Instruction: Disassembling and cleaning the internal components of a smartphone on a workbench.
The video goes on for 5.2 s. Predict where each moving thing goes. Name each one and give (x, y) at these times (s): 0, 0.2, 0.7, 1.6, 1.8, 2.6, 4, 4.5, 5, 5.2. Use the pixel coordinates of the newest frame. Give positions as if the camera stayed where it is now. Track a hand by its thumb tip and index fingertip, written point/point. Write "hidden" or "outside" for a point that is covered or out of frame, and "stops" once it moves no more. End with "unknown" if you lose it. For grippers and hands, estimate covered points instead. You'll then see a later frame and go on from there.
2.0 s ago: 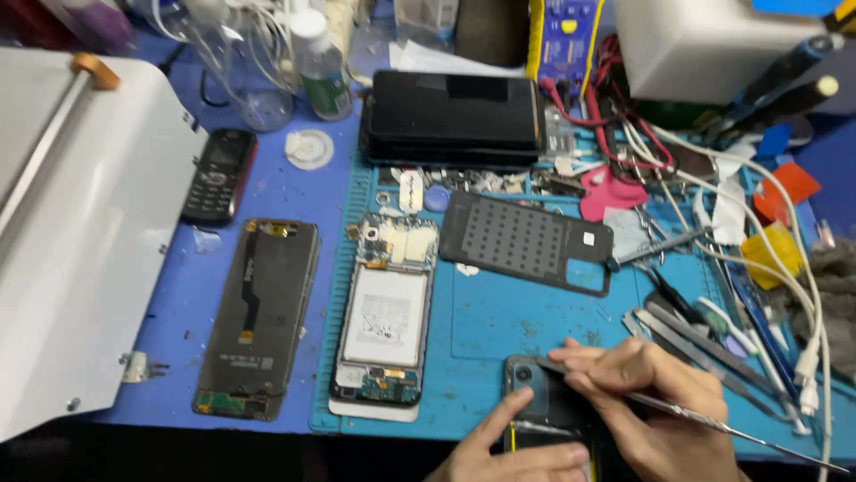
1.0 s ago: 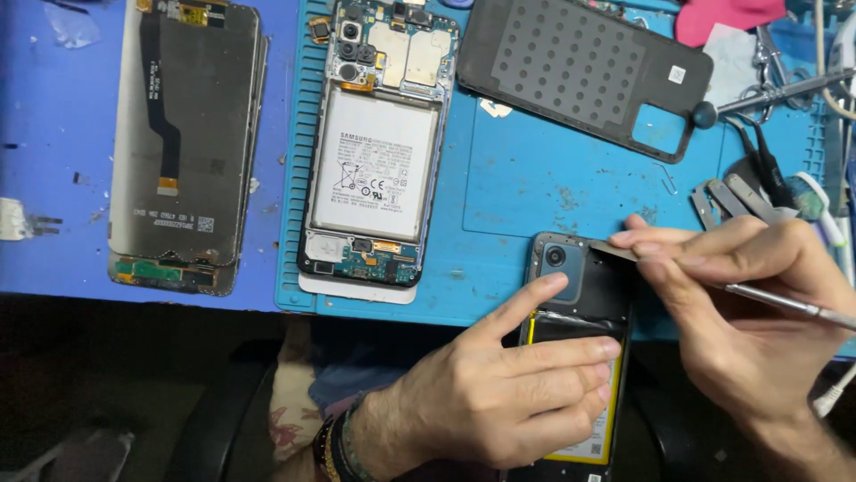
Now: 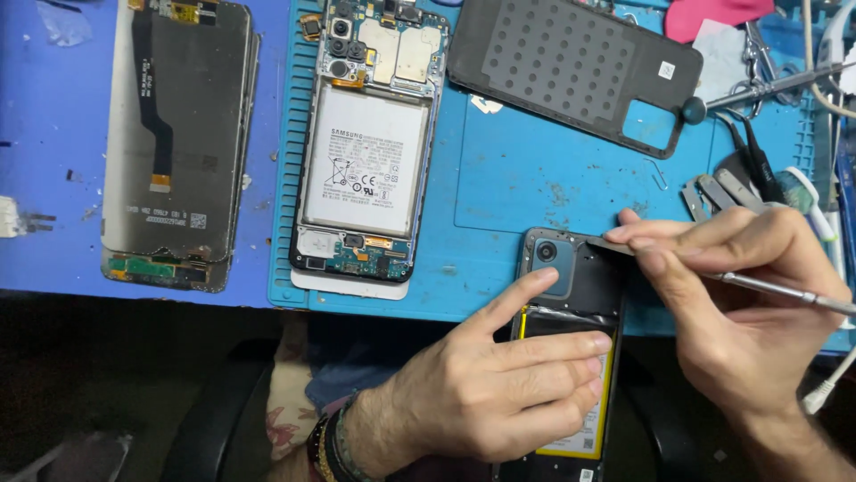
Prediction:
open smartphone with yellow-edged battery: (567, 355) (566, 355) (565, 355) (566, 356) (568, 346) (539, 254) (556, 285) (573, 360) (572, 367) (567, 364)
metal pry tool: (736, 278) (736, 281) (735, 288) (737, 285) (736, 279) (771, 308) (797, 329) (775, 322) (724, 307) (725, 316)
left hand: (590, 386)/(576, 394) (589, 386)/(576, 393) (588, 384)/(575, 393) (588, 386)/(575, 393) (589, 378)/(576, 385) (504, 283)/(520, 250) (550, 344)/(547, 257) (592, 403)/(600, 408) (590, 411)/(575, 416) (590, 408)/(577, 411)
right hand: (646, 256)/(711, 271) (635, 254)/(702, 277) (635, 251)/(700, 275) (636, 255)/(704, 276) (637, 252)/(713, 280) (630, 253)/(672, 287) (625, 276)/(685, 315) (621, 278)/(683, 311) (615, 275)/(681, 301) (628, 277)/(695, 298)

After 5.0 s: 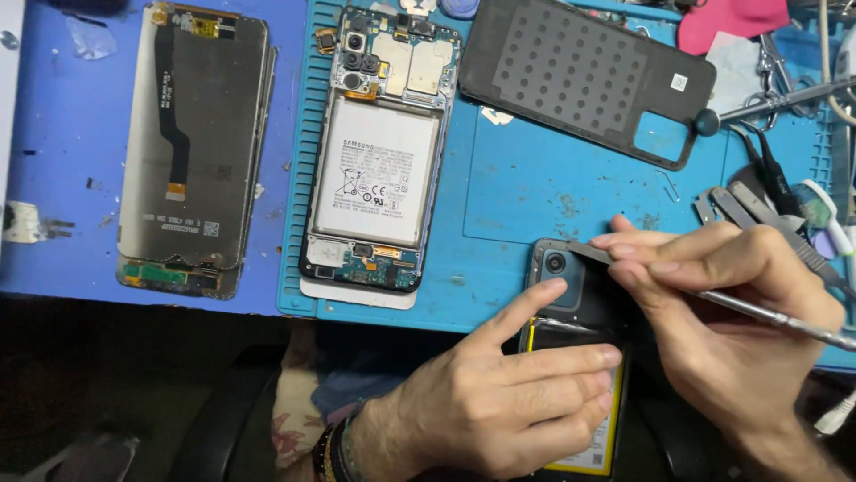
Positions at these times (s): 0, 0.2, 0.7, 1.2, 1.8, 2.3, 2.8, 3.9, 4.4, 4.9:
metal pry tool: (722, 300) (723, 309) (712, 298) (703, 308) (722, 305) (723, 312) (716, 321) (703, 297) (705, 291) (686, 299)
right hand: (615, 272)/(680, 295) (628, 273)/(693, 292) (616, 267)/(679, 291) (610, 271)/(677, 296) (624, 274)/(689, 295) (628, 277)/(693, 295) (620, 282)/(681, 300) (612, 268)/(678, 289) (618, 267)/(687, 290) (601, 267)/(660, 291)

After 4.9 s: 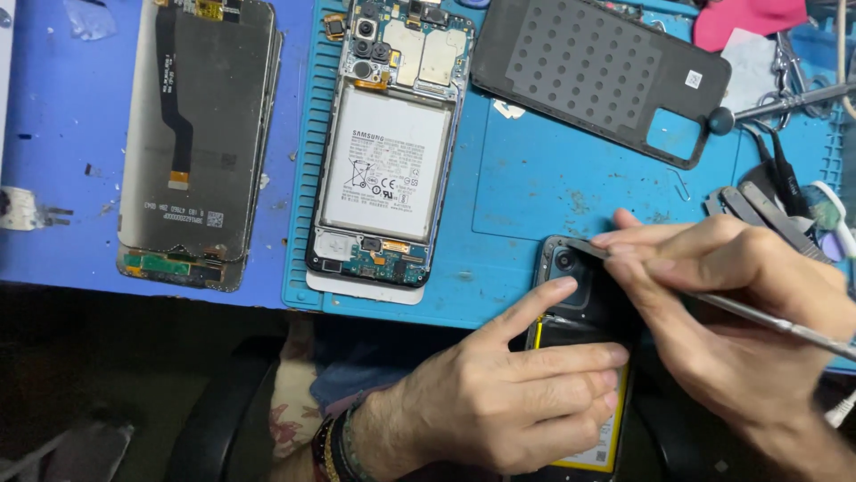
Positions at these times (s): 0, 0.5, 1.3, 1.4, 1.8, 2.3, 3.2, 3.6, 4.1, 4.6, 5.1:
open smartphone with yellow-edged battery: (580, 361) (581, 362) (580, 366) (583, 366) (586, 364) (542, 278) (564, 295) (598, 317) (624, 377) (624, 387) (606, 388)
metal pry tool: (717, 301) (711, 299) (709, 296) (724, 290) (715, 309) (694, 317) (747, 348) (724, 305) (707, 272) stops
white and green toothbrush: (841, 232) (841, 232) (841, 232) (841, 232) (841, 232) (841, 232) (841, 232) (841, 232) (841, 232) outside (735, 307)
left hand: (603, 409)/(593, 409) (599, 408)/(593, 407) (599, 407)/(592, 410) (600, 409)/(592, 410) (607, 409)/(596, 409) (529, 302)/(539, 264) (567, 343)/(576, 280) (590, 379)/(626, 347) (650, 428)/(662, 422) (650, 417)/(656, 417) (632, 412)/(627, 418)
right hand: (626, 265)/(689, 292) (618, 268)/(679, 297) (605, 266)/(667, 297) (610, 264)/(679, 299) (604, 268)/(669, 299) (592, 291)/(640, 329) (661, 318)/(681, 328) (812, 310)/outside outside outside (741, 332)/(707, 293)

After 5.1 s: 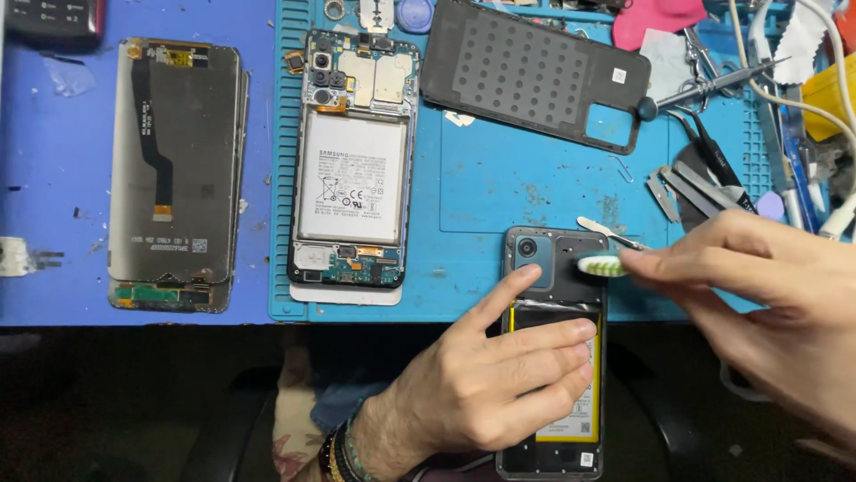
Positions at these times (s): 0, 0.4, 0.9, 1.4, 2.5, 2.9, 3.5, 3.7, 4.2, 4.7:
open smartphone with yellow-edged battery: (554, 353) (535, 287) (540, 289) (543, 293) (535, 282) (548, 289) stops
white and green toothbrush: (662, 269) (615, 218) (662, 199) (679, 238) (548, 221) (637, 227) (584, 224) (652, 226) (662, 232) (657, 233)
left hand: (578, 371)/(574, 377) (543, 335)/(541, 275) (550, 343)/(569, 313) (549, 348)/(569, 311) (533, 330)/(530, 257) (543, 346)/(563, 310) (548, 355)/(573, 337) (540, 351)/(570, 320) (533, 349)/(561, 302) (523, 348)/(541, 279)
right hand: (673, 291)/(633, 260) (627, 249)/(587, 219) (657, 236)/(629, 194) (691, 257)/(655, 229) (563, 250)/(517, 227) (632, 249)/(597, 228) (586, 244)/(552, 232) (650, 251)/(620, 235) (656, 253)/(624, 229) (653, 253)/(614, 231)

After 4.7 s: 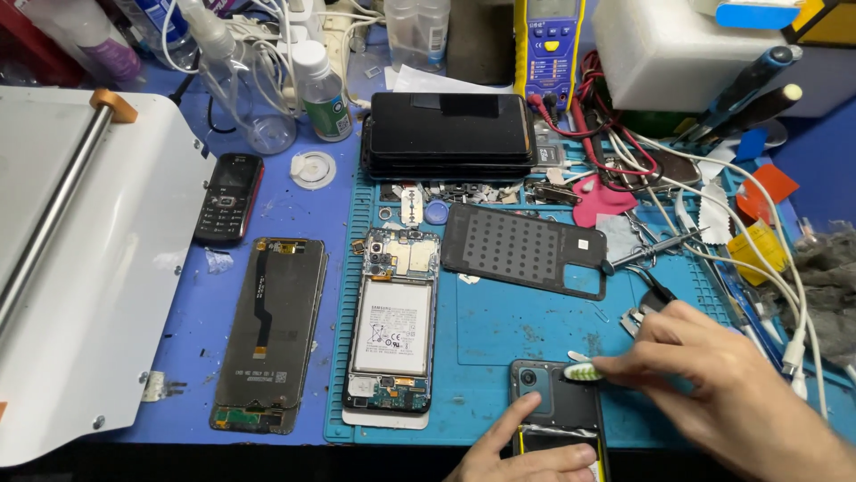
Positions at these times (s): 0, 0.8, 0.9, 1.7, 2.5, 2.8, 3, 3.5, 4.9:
open smartphone with yellow-edged battery: (556, 431) (557, 434) (558, 434) (557, 440) outside outside outside outside (543, 441)
white and green toothbrush: (629, 375) (633, 368) (637, 376) (591, 363) (551, 380) (665, 399) (556, 383) (579, 363) (691, 360)
left hand: outside/(553, 418) outside/(580, 457) outside/(565, 436) outside/(584, 472) outside outside outside outside outside/(572, 457)
right hand: (631, 391)/(594, 372) (644, 384)/(609, 368) (638, 389)/(605, 374) (594, 385)/(564, 367) (559, 388)/(541, 377) (655, 404)/(629, 388) (561, 392)/(543, 378) (588, 369)/(568, 351) (689, 374)/(669, 338)

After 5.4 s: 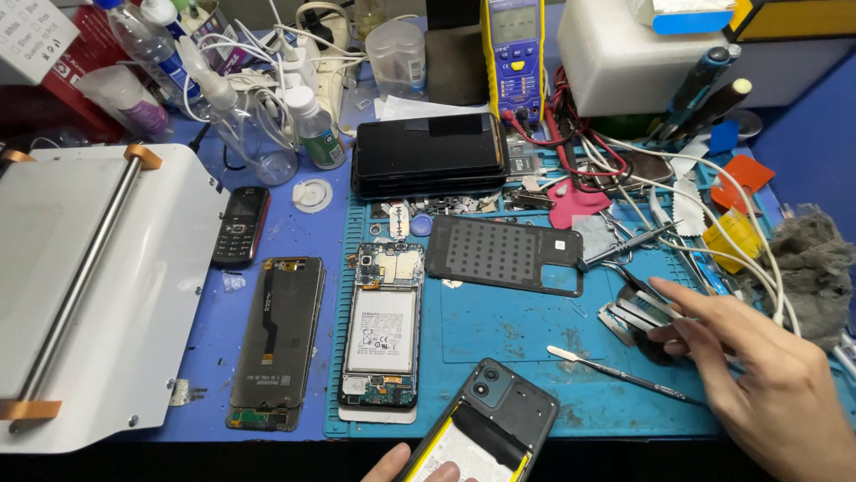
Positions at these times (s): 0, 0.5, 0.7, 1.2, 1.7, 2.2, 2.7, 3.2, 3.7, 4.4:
open smartphone with yellow-edged battery: (521, 445) (511, 445) (513, 444) (538, 447) (552, 436) (557, 442) (546, 432) (533, 413) (545, 425) (539, 444)
metal pry tool: (626, 378) (615, 378) (618, 378) (729, 318) (710, 312) (702, 329) (709, 341) (812, 405) (798, 427) (767, 417)
white and green toothbrush: (702, 341) (655, 373) (655, 383) (752, 334) (744, 332) (722, 318) (696, 344) stops
right hand: (688, 336)/(659, 281) (641, 405)/(632, 372) (637, 406)/(646, 386) (723, 348)/(741, 309) (718, 335)/(719, 306) (708, 338)/(709, 322) (703, 344)/(710, 334) (813, 342)/(769, 343) (694, 409)/(729, 393) (671, 407)/(703, 392)

